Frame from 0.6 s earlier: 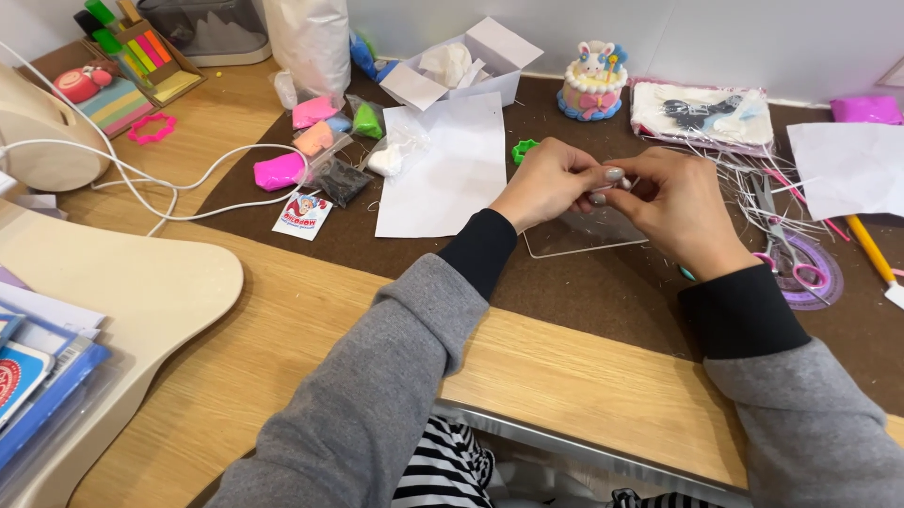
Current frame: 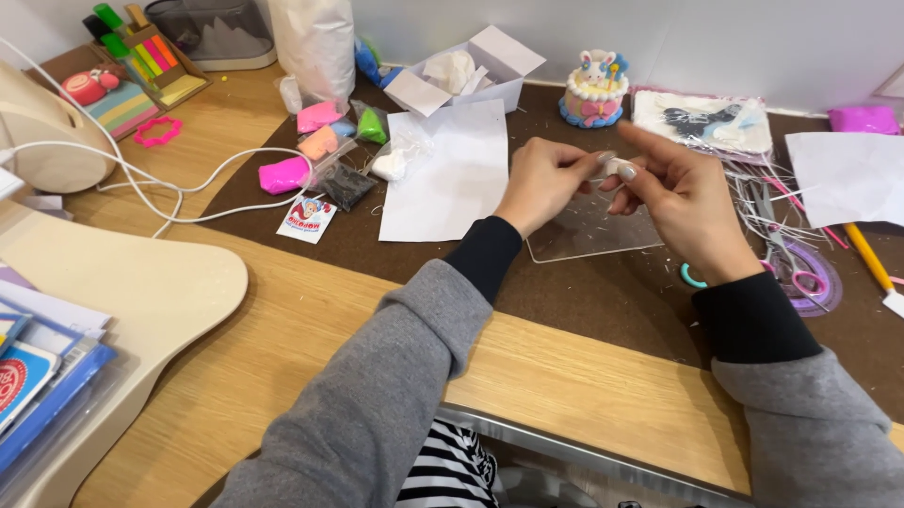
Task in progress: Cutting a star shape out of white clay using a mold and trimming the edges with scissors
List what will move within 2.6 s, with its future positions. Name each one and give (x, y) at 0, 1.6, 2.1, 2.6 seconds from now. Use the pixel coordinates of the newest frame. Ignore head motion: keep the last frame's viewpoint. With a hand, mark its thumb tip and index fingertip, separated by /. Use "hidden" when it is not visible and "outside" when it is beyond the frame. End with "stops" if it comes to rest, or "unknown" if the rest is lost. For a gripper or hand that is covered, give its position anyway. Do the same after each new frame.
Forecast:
small piece of white clay: (617, 168) (574, 141) (584, 139) (573, 129)
left hand: (605, 155)/(602, 172) (574, 135)/(585, 156) (588, 130)/(594, 156) (606, 136)/(594, 151)

